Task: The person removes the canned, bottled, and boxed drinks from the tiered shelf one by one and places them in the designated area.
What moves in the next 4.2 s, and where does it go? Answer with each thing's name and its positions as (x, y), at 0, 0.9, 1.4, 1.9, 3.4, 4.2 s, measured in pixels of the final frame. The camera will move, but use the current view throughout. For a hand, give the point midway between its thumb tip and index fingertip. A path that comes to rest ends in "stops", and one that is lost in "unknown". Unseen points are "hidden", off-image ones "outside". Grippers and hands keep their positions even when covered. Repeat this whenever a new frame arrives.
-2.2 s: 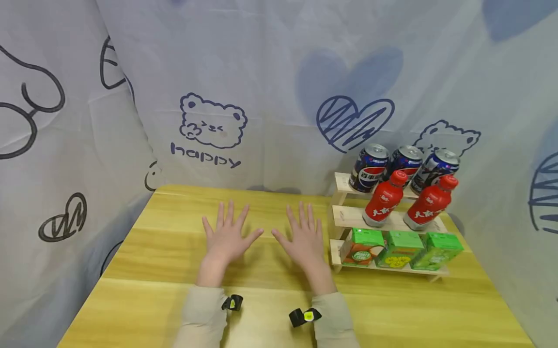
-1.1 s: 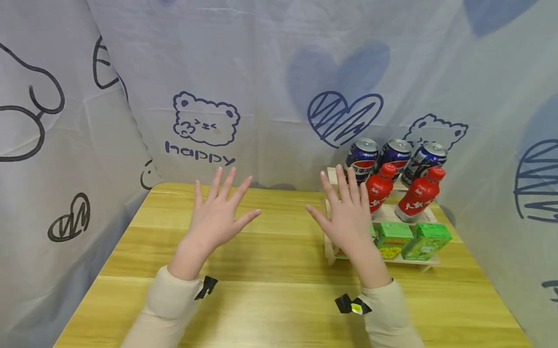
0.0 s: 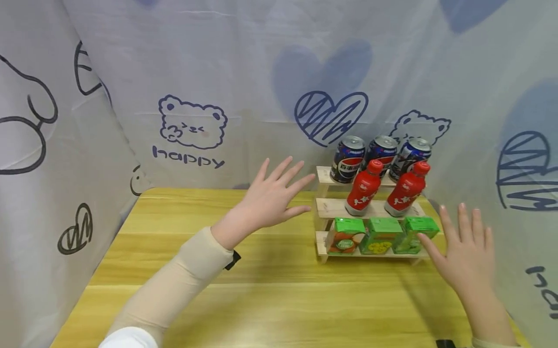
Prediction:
blue Pepsi can: (348, 159) (348, 159) (348, 159) (349, 159) (338, 158) (322, 154)
right hand: (421, 218) (411, 254) (408, 258) stops

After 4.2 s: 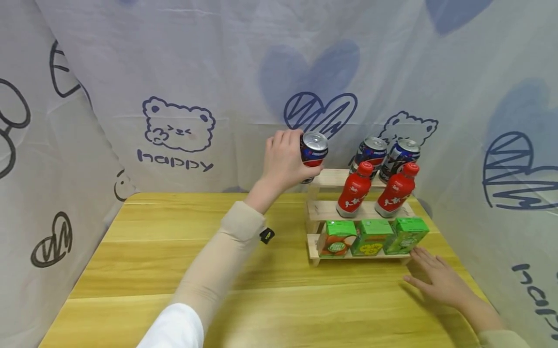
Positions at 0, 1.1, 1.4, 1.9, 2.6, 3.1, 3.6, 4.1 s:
blue Pepsi can: (312, 156) (262, 178) (246, 191) (224, 201) (199, 204) (195, 207) stops
left hand: (309, 150) (261, 173) (245, 184) (224, 196) (202, 199) (198, 203) (198, 200) (195, 197)

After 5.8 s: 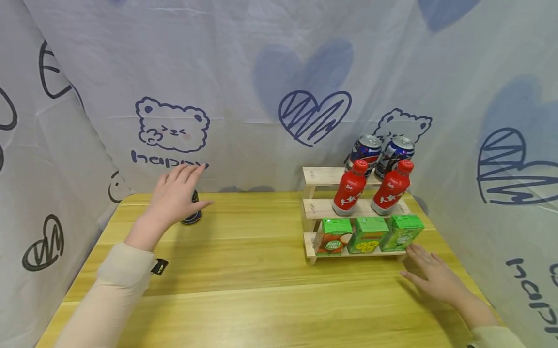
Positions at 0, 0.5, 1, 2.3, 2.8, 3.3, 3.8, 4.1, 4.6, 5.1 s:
blue Pepsi can: (364, 156) (364, 156) (364, 156) (364, 156) (364, 156) (364, 156) (362, 155) (357, 155) (345, 155) (331, 151)
left hand: (210, 183) (239, 175) (272, 165) (340, 145) (353, 144) (361, 147) (362, 148) (357, 147) (345, 146) (331, 143)

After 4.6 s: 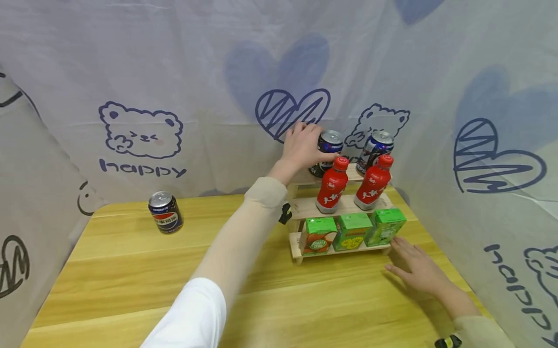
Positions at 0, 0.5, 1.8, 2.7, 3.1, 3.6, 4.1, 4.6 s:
blue Pepsi can: (327, 153) (312, 150) (253, 166) (216, 189) (211, 197) (210, 205) stops
left hand: (326, 144) (312, 142) (256, 158) (219, 182) (215, 189) (213, 198) (212, 201) (209, 201)

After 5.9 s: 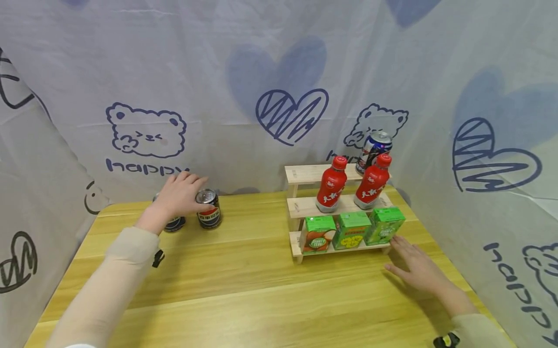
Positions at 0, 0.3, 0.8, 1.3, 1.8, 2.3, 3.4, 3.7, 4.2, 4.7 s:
left hand: (213, 191) (220, 185) (239, 171) (264, 154) (291, 138) (315, 131) (369, 128) (377, 131) (380, 135) (375, 145)

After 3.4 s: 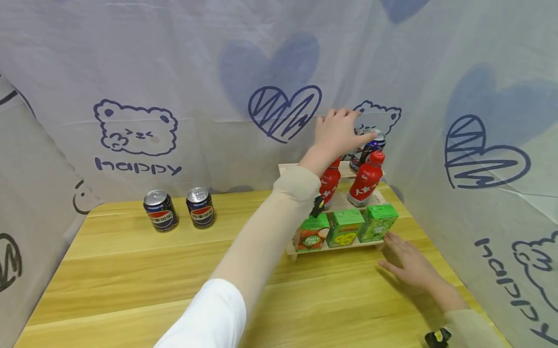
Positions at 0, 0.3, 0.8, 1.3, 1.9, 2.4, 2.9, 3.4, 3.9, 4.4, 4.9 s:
blue Pepsi can: (369, 150) (369, 150) (367, 149) (368, 148) (367, 147) (364, 141) (361, 126) (348, 115) (324, 111) (294, 123) (271, 139)
left hand: (363, 125) (371, 129) (374, 133) (369, 143) (366, 146) (365, 138) (361, 122) (346, 108) (324, 102) (295, 114) (272, 130)

